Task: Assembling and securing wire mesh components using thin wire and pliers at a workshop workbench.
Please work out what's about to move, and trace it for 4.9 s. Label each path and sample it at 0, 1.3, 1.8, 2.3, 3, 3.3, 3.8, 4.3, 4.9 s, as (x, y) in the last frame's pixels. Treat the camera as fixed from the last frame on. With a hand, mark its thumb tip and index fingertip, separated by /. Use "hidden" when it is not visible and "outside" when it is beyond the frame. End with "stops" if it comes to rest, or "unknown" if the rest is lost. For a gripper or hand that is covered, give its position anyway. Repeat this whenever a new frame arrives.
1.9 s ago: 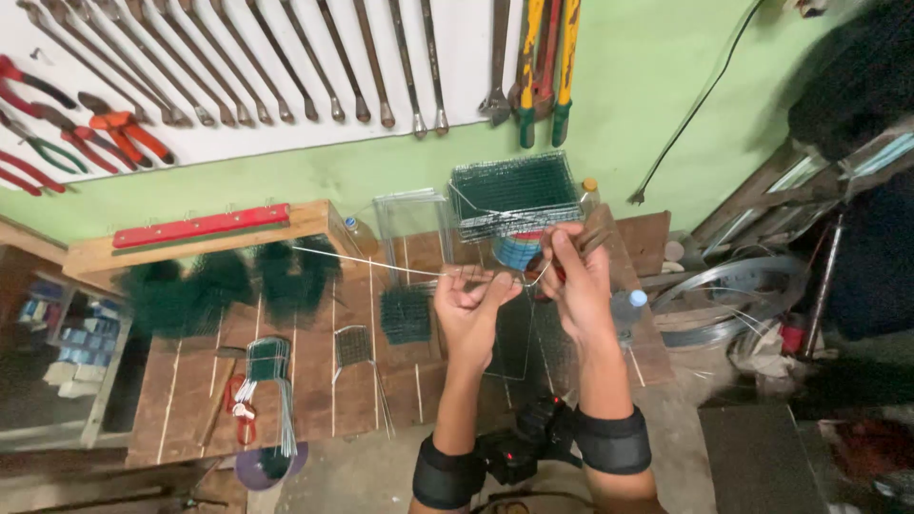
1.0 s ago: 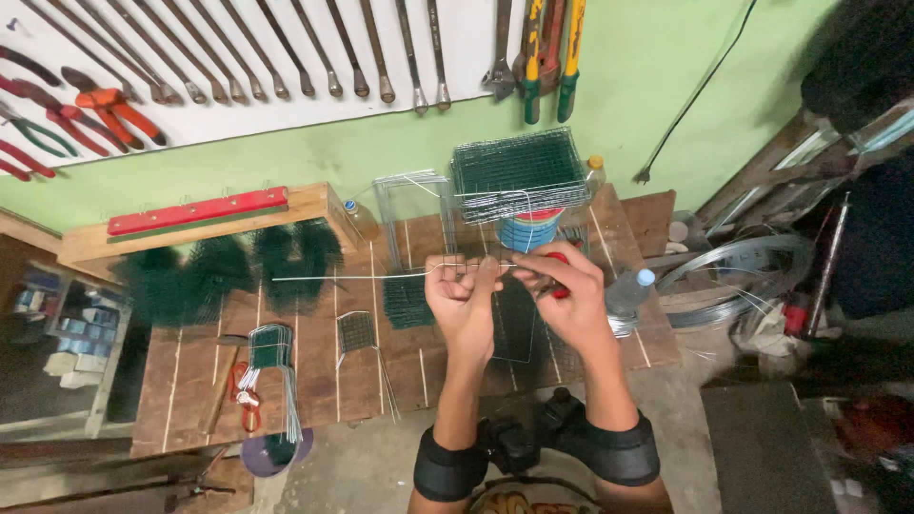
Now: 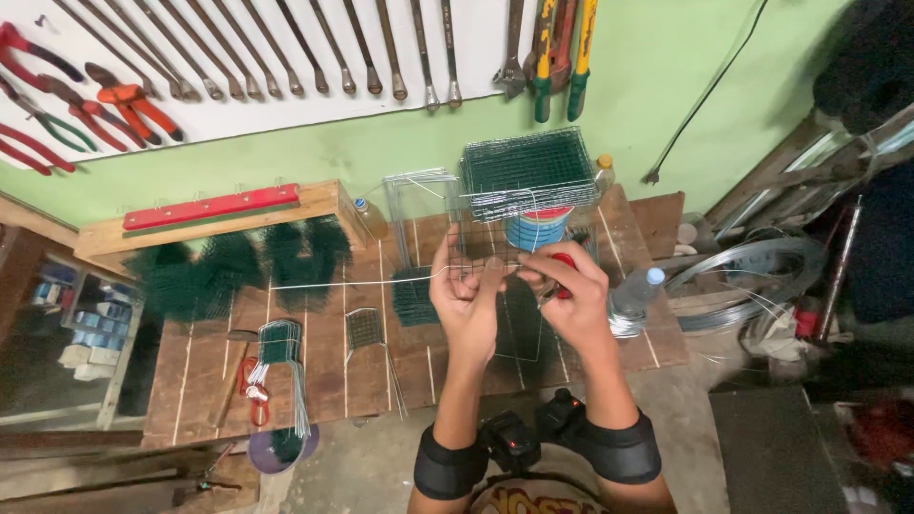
small mesh panel on bent wire frame: (488, 237) (483, 240) (482, 241) (484, 226) (474, 220) (463, 215) (465, 218) (469, 220) (472, 227)
red and black handled pliers: (561, 274) (559, 280) (540, 276) (537, 250) (530, 246) (535, 255) (531, 253) (536, 251) (528, 258)
left hand: (499, 264)/(455, 227) (500, 270)/(456, 238) (493, 269)/(454, 242) (494, 255)/(457, 229) (483, 239)/(462, 219) (475, 237)/(452, 217) (481, 248)/(459, 231) (484, 248)/(463, 232) (488, 255)/(466, 237)
right hand: (526, 274)/(524, 255) (524, 274)/(524, 270) (516, 271)/(514, 267) (517, 257)/(515, 255) (516, 245)/(512, 234) (513, 248)/(505, 234) (507, 256)/(501, 250) (512, 255)/(509, 254) (512, 258)/(512, 252)

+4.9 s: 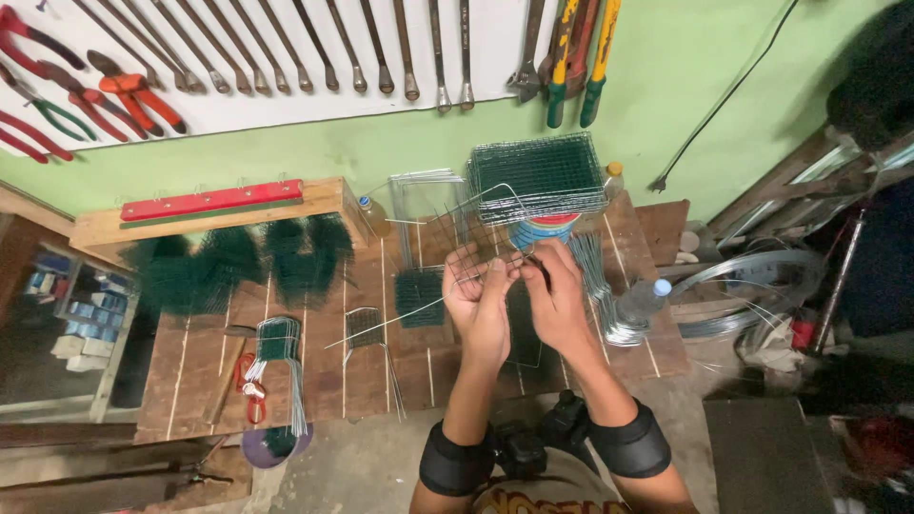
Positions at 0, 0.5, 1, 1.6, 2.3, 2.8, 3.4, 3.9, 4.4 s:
small mesh panel on bent wire frame: (483, 231) (487, 235) (493, 244) (498, 249) (509, 252) (501, 243) (487, 252) (478, 261) (476, 264)
red and black handled pliers: (540, 266) (540, 268) (548, 254) (560, 244) (575, 232) (568, 244) (549, 274) (550, 271) (545, 267)
left hand: (499, 261)/(476, 241) (499, 268)/(473, 240) (496, 276)/(474, 248) (496, 275)/(478, 244) (506, 279)/(493, 246) (501, 276)/(482, 248) (496, 279)/(479, 260) (492, 285)/(476, 272) (491, 289)/(475, 280)
right hand: (524, 265)/(523, 259) (531, 268)/(529, 255) (520, 276)/(535, 257) (522, 285)/(537, 253) (532, 286)/(550, 257) (531, 269)/(548, 241) (535, 284)/(522, 287) (522, 288)/(509, 294) (515, 287)/(506, 297)

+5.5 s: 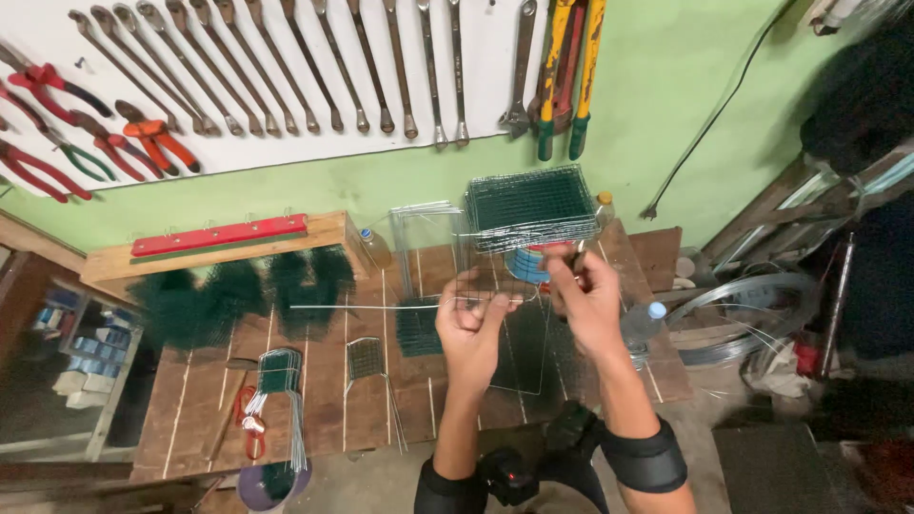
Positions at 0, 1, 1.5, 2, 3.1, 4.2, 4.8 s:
small mesh panel on bent wire frame: (500, 271) (474, 257) (480, 262) (472, 270) (490, 272) (462, 265) (468, 272)
red and black handled pliers: (574, 266) (557, 275) (554, 280) (551, 283) (554, 272) (539, 288) (540, 288)
left hand: (501, 297)/(479, 270) (488, 286)/(484, 267) (496, 294)/(483, 268) (494, 299)/(487, 293) (509, 300)/(504, 295) (484, 285)/(475, 295) (497, 288)/(489, 304)
right hand: (553, 264)/(548, 258) (544, 300)/(517, 277) (541, 306)/(517, 282) (522, 301)/(516, 288) (523, 302)/(532, 291) (516, 303)/(506, 300) (516, 297)/(509, 323)

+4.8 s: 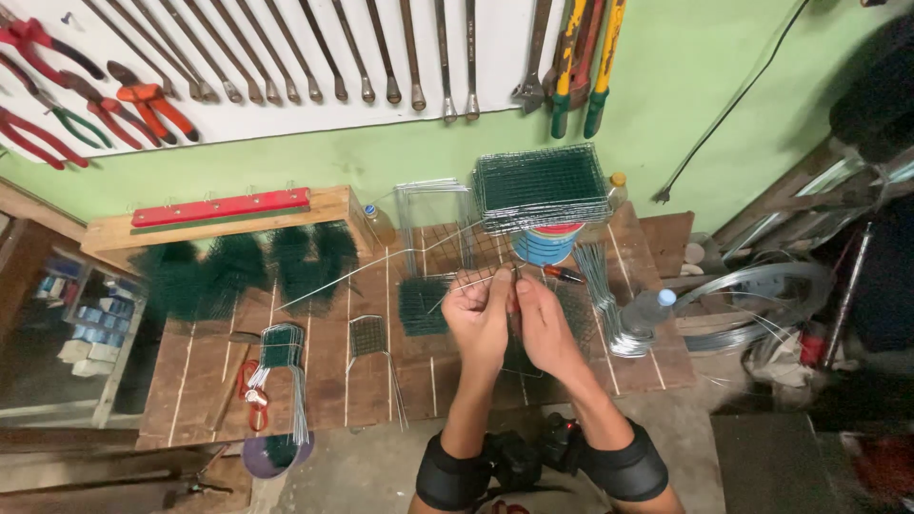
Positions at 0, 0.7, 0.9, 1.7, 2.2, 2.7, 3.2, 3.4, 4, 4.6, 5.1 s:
small mesh panel on bent wire frame: (474, 254) (472, 257) (470, 262) (476, 253) (479, 260) (473, 271) (473, 291) (473, 289) (497, 261) (531, 307) (517, 304)
red and black handled pliers: (548, 273) (549, 275) (547, 276) (549, 272) (547, 271) (542, 282) (546, 284) (547, 281) (558, 287) (602, 264) (586, 286)
left hand: (504, 272)/(496, 288) (504, 270)/(497, 279) (499, 273)/(496, 267) (496, 281)/(495, 277) (504, 284)/(500, 283) (503, 287)/(493, 298) (507, 289)/(499, 294) (504, 289)/(494, 296) (497, 284)/(487, 284) (529, 325)/(519, 315) (495, 297)/(492, 280)
right hand: (524, 282)/(514, 308) (524, 279)/(519, 309) (522, 279)/(521, 309) (514, 287)/(523, 262) (519, 285)/(530, 267) (518, 287)/(529, 284) (520, 293)/(530, 296) (520, 292)/(529, 298) (545, 289)/(546, 301) (566, 256)/(573, 248) (574, 266)/(562, 278)

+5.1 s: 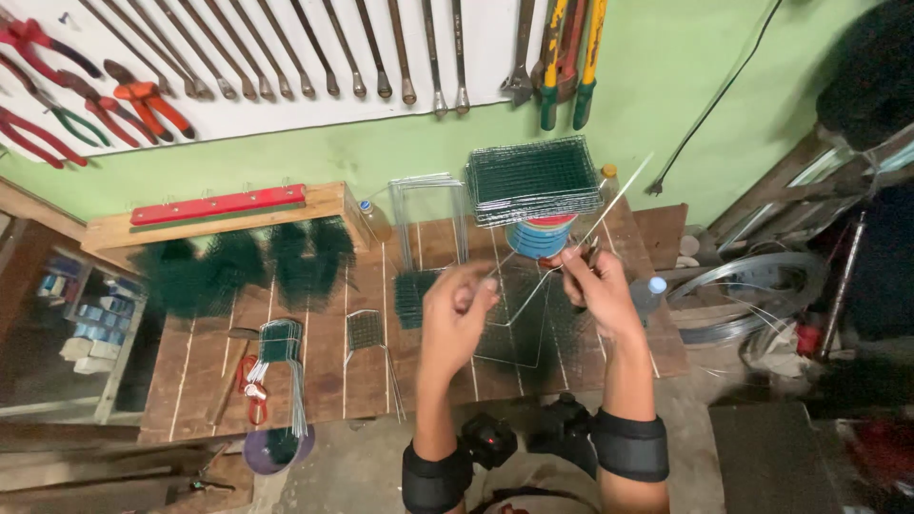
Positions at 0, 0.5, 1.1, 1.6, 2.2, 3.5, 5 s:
small mesh panel on bent wire frame: (511, 290) (511, 246) (529, 223) (482, 237) (488, 225) (508, 238) (479, 236)
red and black handled pliers: (580, 271) (584, 265) (613, 253) (586, 264) (585, 260) (583, 258) (569, 257)
left hand: (489, 282)/(486, 266) (515, 261)/(449, 233) (536, 251)/(537, 231) (534, 263)/(509, 227) (527, 251)/(512, 216) (542, 251)/(539, 232) (523, 247)/(511, 226)
right hand: (567, 252)/(556, 265) (583, 247)/(572, 257) (604, 234)/(597, 246) (569, 246)/(552, 255) (572, 241)/(555, 248) (554, 249)/(549, 248) (547, 255)/(537, 266)

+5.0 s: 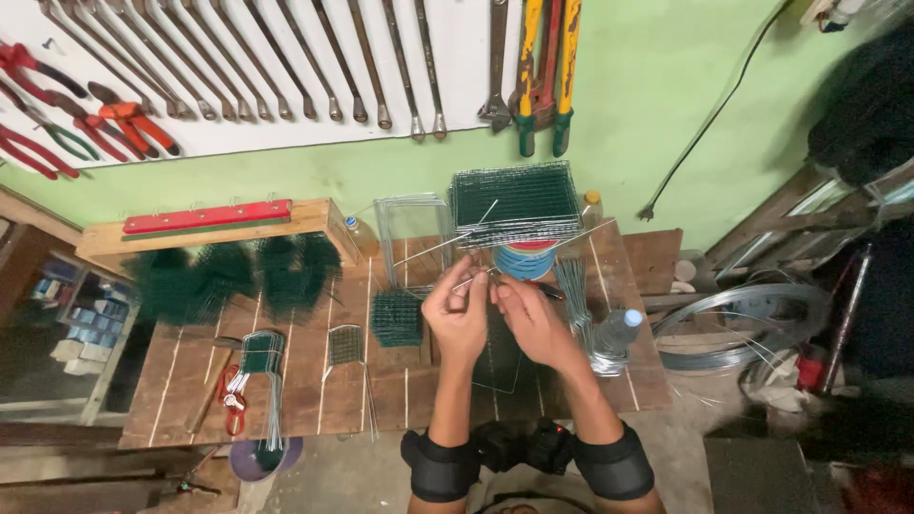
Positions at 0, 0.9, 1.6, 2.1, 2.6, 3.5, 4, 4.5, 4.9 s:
small mesh panel on bent wire frame: (440, 264) (449, 273) (446, 267) (458, 257) (469, 257) (440, 273) (453, 298) (434, 271) (454, 257)
red and black handled pliers: (528, 288) (528, 291) (519, 287) (546, 282) (549, 277) (524, 289) (517, 292) (524, 292) (551, 282)
left hand: (483, 277)/(472, 255) (487, 281)/(481, 263) (484, 282)/(477, 263) (501, 286)/(484, 250) (507, 286)/(494, 251) (494, 287)/(479, 262) (486, 290)/(479, 278) (483, 285)/(470, 261) (496, 284)/(480, 250)
right hand: (505, 286)/(498, 295) (506, 283)/(501, 305) (505, 289)/(508, 280) (517, 287)/(527, 267) (520, 285)/(528, 266) (510, 287)/(509, 277) (505, 292)/(505, 287) (507, 292)/(508, 276) (517, 296)/(523, 266)

